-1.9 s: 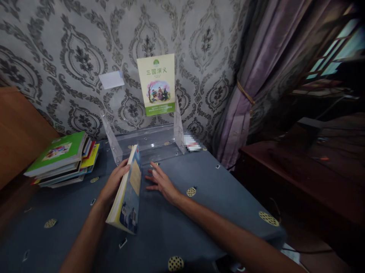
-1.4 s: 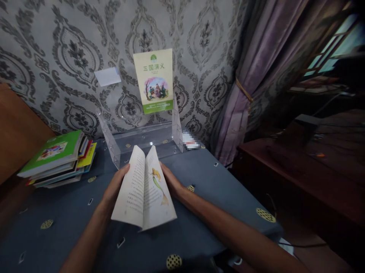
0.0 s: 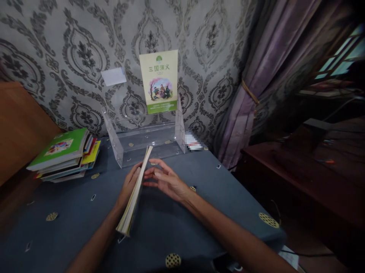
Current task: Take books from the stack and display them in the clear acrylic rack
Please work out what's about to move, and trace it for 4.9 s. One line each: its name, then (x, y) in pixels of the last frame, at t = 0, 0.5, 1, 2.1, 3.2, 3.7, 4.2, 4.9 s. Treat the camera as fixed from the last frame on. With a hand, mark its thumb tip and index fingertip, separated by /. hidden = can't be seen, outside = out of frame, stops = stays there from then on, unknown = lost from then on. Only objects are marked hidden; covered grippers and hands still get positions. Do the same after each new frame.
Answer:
blue illustrated fairy tale book: (137, 193) (135, 193) (132, 193) (118, 197) (127, 206) (124, 204) (123, 196) (124, 198)
right hand: (156, 174)/(150, 162) (153, 175)/(147, 169) (128, 180)/(137, 170) (120, 186)/(125, 180) (133, 196)/(127, 192) (128, 209)/(120, 228) (158, 173)/(156, 178) (162, 173)/(158, 171)

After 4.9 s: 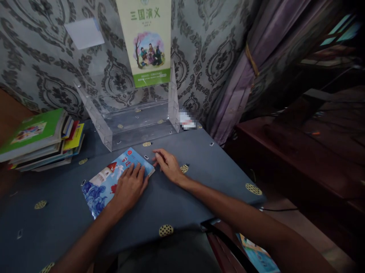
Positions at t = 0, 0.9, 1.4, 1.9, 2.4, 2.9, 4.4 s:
blue illustrated fairy tale book: (116, 181) (116, 180) (119, 187) (134, 183) (130, 181) stops
left hand: (147, 177)/(146, 169) (146, 178)/(144, 168) (113, 180)/(117, 170) (123, 186)/(121, 176) (146, 216)/(144, 195) (146, 211)/(149, 195) (115, 171)/(114, 165)
right hand: (155, 154)/(150, 152) (151, 162)/(146, 161) (151, 174)/(151, 177) (149, 157)/(146, 158) (150, 160)/(144, 157) (156, 192)/(146, 186) (139, 166)/(142, 152)

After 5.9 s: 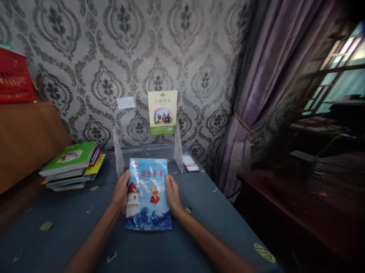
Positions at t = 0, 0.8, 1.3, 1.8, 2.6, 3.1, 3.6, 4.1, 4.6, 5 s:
blue illustrated fairy tale book: (148, 193) (150, 190) (155, 158) (157, 92) (158, 100) (164, 104) (162, 112) stops
left hand: (133, 170)/(135, 172) (137, 174)/(140, 169) (142, 148)/(144, 144) (140, 84)/(142, 82) (145, 95)/(147, 91) (150, 98)/(152, 97) (149, 105)/(149, 107) (150, 107)/(149, 110) unknown
right hand: (166, 176)/(163, 183) (166, 172)/(168, 181) (171, 145)/(171, 152) (177, 81)/(174, 91) (174, 91)/(173, 98) (177, 93)/(177, 100) (174, 101)/(174, 106) (178, 105)/(178, 110) (176, 108)/(175, 112) (176, 108)/(176, 113)

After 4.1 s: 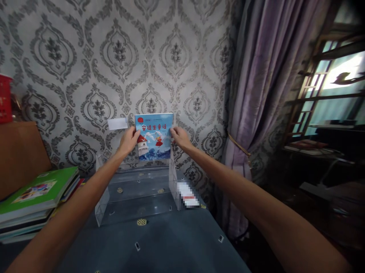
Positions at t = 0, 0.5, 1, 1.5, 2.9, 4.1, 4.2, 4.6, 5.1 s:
right hand: (170, 129)/(170, 134) (168, 132)/(167, 136) (168, 132)/(169, 137) (169, 131)/(170, 132) (168, 132)/(171, 138) (170, 134)/(171, 137) (170, 134)/(171, 137) (178, 139)/(177, 142) (155, 231)/(151, 229)

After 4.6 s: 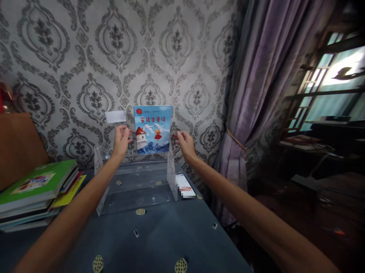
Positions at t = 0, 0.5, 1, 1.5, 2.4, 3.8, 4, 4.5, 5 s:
bright green Journey to the West book: (33, 185) (33, 185) (33, 185) (33, 185) hidden (28, 190) (29, 192) (33, 224) (42, 263)
left hand: (127, 129)/(126, 128) (82, 198)/(87, 189) (50, 196)/(45, 183) (45, 199)/(44, 183) unknown
right hand: (177, 132)/(175, 136) (154, 221)/(150, 219) (111, 246)/(110, 246) (110, 257)/(107, 257) (112, 258)/(109, 256) (110, 259)/(108, 258) (110, 258)/(109, 259) (54, 234)/(57, 230) (61, 258)/(73, 243)

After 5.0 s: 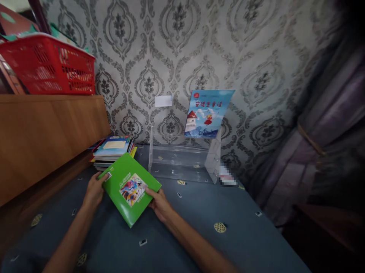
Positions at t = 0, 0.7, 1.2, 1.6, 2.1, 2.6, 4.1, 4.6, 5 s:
bright green Journey to the West book: (129, 189) (179, 196) (189, 209) (188, 215) (185, 213) (183, 221) (183, 219) stops
left hand: (108, 172)/(106, 169) (153, 195)/(150, 188) (165, 199)/(160, 196) (159, 200)/(165, 193) (158, 198)/(163, 192) (163, 199)/(160, 202) (176, 194)/(179, 190) (173, 189)/(177, 185) (177, 197)/(180, 191)
right hand: (145, 188)/(144, 184) (198, 191)/(195, 187) (217, 228)/(207, 216) (236, 249)/(208, 231) (212, 224)/(203, 213) (184, 203)/(175, 195) (191, 198)/(187, 189) (195, 201)/(191, 190) (195, 201)/(190, 189)

